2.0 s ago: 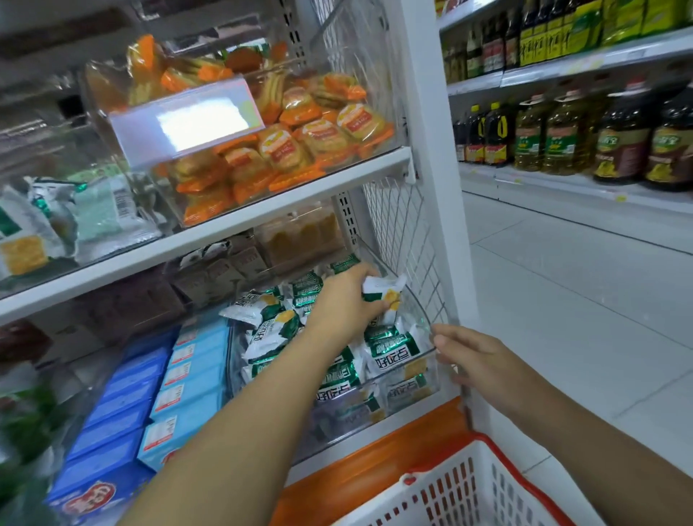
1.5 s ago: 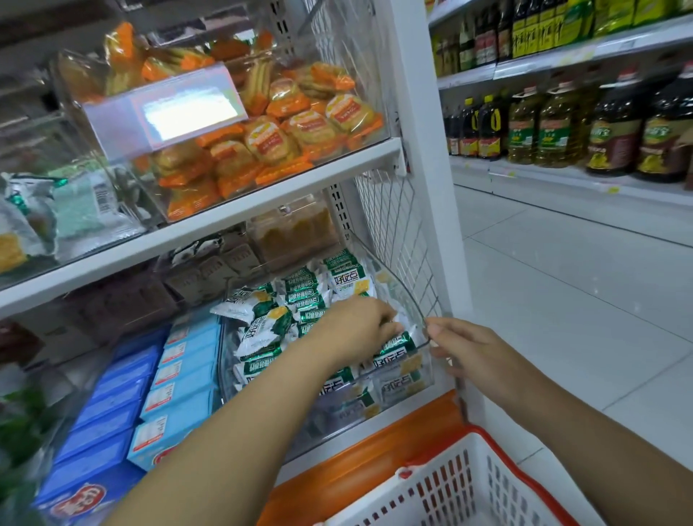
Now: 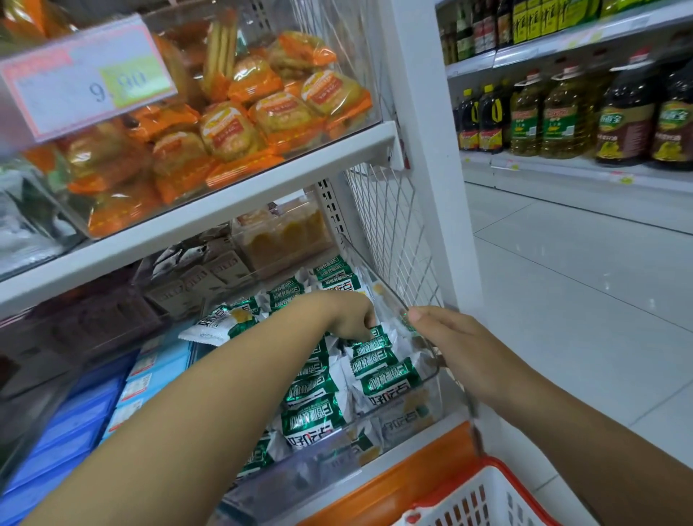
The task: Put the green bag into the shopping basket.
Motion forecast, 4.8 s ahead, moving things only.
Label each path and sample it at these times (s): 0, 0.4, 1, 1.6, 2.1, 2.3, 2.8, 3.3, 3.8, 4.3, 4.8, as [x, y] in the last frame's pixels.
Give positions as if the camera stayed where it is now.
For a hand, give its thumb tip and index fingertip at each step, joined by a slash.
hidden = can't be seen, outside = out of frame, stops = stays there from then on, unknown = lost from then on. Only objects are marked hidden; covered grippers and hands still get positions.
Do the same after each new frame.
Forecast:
green and white cracker packet: hidden [367, 318] [355, 296] [371, 304] [396, 291] [396, 291] [363, 342] [346, 326] [366, 296] [356, 305] [356, 323]
left hand: [373, 334]/[363, 332] [373, 338]/[371, 323] [337, 304]/[345, 271] [339, 316]/[339, 266] [360, 317]/[365, 317] [355, 305]/[366, 314] [341, 326]/[352, 307] [330, 329]/[324, 300] [362, 308]/[372, 270] [356, 309]/[343, 298] [364, 303]/[357, 314]
right hand: [409, 306]/[392, 305] [407, 306]/[391, 307] [383, 299]/[384, 257] [385, 293]/[398, 277] [416, 278]/[428, 274] [415, 278]/[426, 273] [362, 360]/[362, 330] [383, 350]/[359, 288] [386, 298]/[372, 267] [396, 318]/[387, 301] [399, 308]/[390, 291]

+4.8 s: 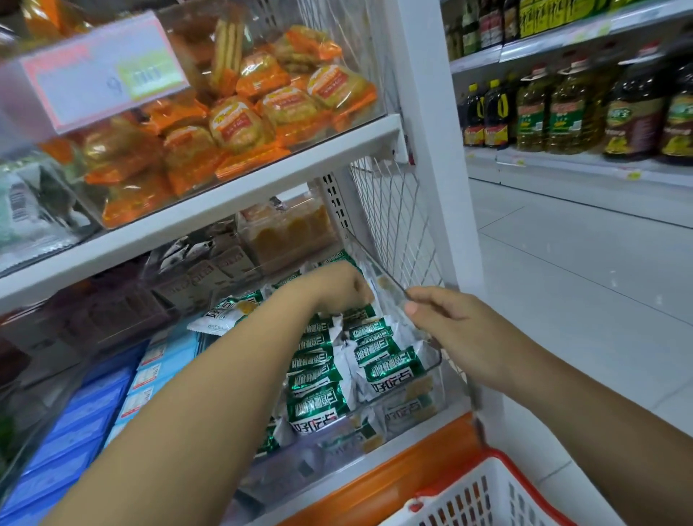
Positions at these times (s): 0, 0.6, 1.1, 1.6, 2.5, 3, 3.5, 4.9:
green and white cracker packet: hidden hidden [347, 278] [371, 321] [390, 285] [340, 344] [360, 319] [362, 300]
left hand: [368, 296]/[361, 307] [370, 295]/[360, 297] [327, 250]/[333, 255] [335, 289]/[346, 283] [308, 313]/[349, 338] [339, 347]/[347, 298] [339, 349]/[354, 282] [346, 287]/[336, 274]
right hand: [402, 300]/[394, 283] [401, 296]/[394, 278] [400, 292]/[398, 263] [383, 302]/[381, 279] [409, 268]/[421, 256] [359, 324]/[357, 262] [385, 295]/[369, 290] [405, 299]/[389, 284]

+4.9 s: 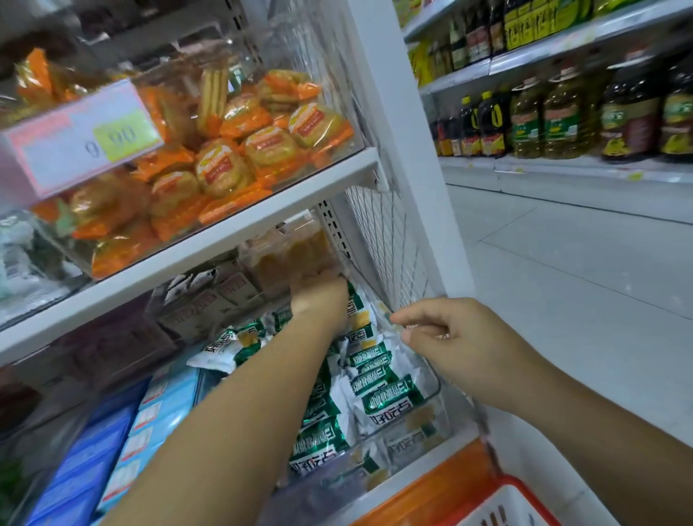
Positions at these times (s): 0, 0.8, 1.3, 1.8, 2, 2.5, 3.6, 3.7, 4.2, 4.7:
green and white cracker packet: hidden hidden [329, 434] outside outside outside outside outside outside outside
left hand: [345, 311]/[334, 299] [341, 301]/[329, 281] [333, 465]/[329, 407] outside outside outside outside outside outside outside
right hand: [398, 326]/[381, 312] [391, 331]/[379, 316] [335, 440]/[344, 407] outside outside outside outside outside outside outside/[391, 483]

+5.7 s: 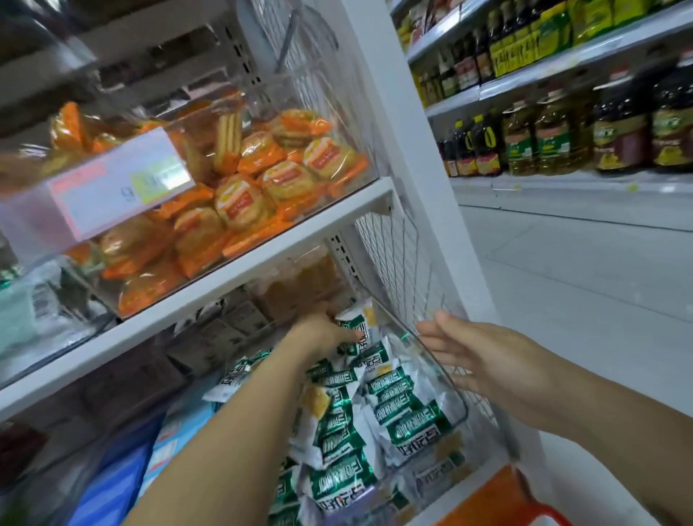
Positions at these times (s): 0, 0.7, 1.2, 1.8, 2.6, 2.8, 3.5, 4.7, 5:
green and white cracker packet: [353, 329] [382, 372] hidden hidden hidden hidden hidden hidden hidden
green and white cracker packet: hidden hidden hidden [360, 336] [366, 386] [378, 384] [350, 401] [346, 359] [386, 359]
left hand: [365, 331]/[335, 307] [379, 359]/[386, 362] [356, 326]/[343, 311] [365, 342]/[356, 326] [324, 391]/[324, 353] [335, 402]/[343, 368] [310, 389]/[303, 393] [315, 349]/[323, 323] [337, 326]/[347, 316]
right hand: [432, 316]/[407, 325] [437, 317]/[404, 329] [429, 314]/[404, 330] [397, 349]/[397, 311] [398, 338]/[409, 346] [413, 335]/[423, 344] [397, 357]/[404, 363] [390, 379]/[373, 345] [412, 334]/[416, 336]

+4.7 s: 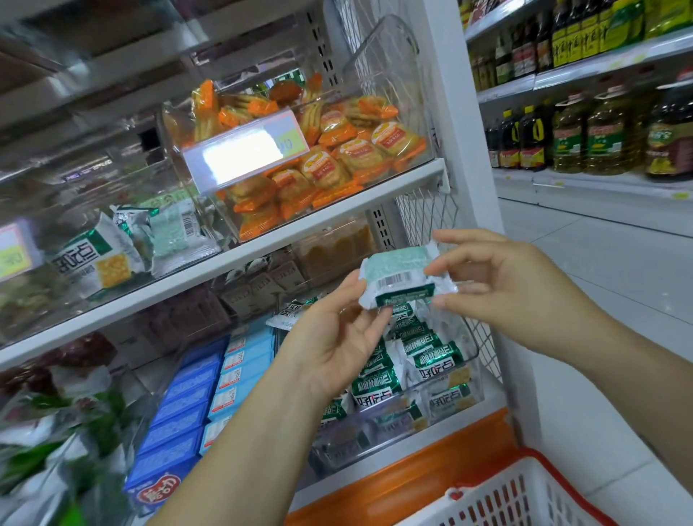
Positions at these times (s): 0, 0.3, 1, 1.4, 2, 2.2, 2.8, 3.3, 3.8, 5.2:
green and white cracker packet: [403, 277] [428, 282] [419, 315] [427, 326] [416, 312] [416, 312] hidden hidden hidden hidden
green and white cracker packet: [387, 278] [387, 278] [387, 278] [387, 278] [387, 278] [390, 280] [408, 315] [416, 485] [463, 427] [454, 420]
left hand: [372, 280]/[378, 264] [391, 264]/[397, 260] [417, 318]/[417, 296] [419, 329]/[421, 324] [384, 276]/[382, 264] [385, 281]/[376, 272] [411, 313]/[406, 280] [411, 473]/[390, 406] [419, 418]/[421, 374] [399, 410]/[419, 394]
right hand: [426, 303]/[419, 274] [444, 279]/[448, 277] [456, 304]/[446, 289] [447, 309]/[439, 294] [451, 300]/[433, 293] [450, 297]/[432, 291] [425, 306]/[423, 285] [450, 443]/[446, 427] [472, 406]/[459, 397] [496, 411]/[480, 399]

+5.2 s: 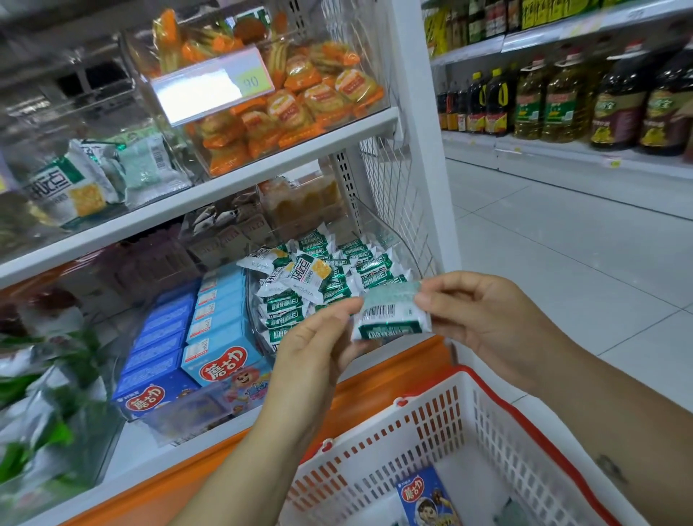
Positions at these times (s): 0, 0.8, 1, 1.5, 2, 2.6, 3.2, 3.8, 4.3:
green and white cracker packet: [390, 312] [385, 313] [382, 309] [395, 309] [384, 287] [369, 243] [356, 244] hidden hidden
green and white cracker packet: hidden hidden hidden hidden hidden hidden hidden [375, 248] [353, 216]
left hand: [351, 314]/[367, 302] [360, 320]/[350, 287] [348, 317]/[341, 282] [370, 320]/[375, 298] [392, 297]/[393, 264] [369, 246]/[356, 237] [360, 232]/[363, 230] [374, 255]/[366, 249] [351, 194]/[346, 198]
right hand: [419, 301]/[411, 299] [409, 325]/[401, 288] [410, 321]/[401, 282] [406, 338]/[395, 282] [397, 274]/[397, 268] [392, 228]/[386, 224] [402, 210]/[385, 229] [409, 208]/[381, 227] [397, 214]/[383, 219]

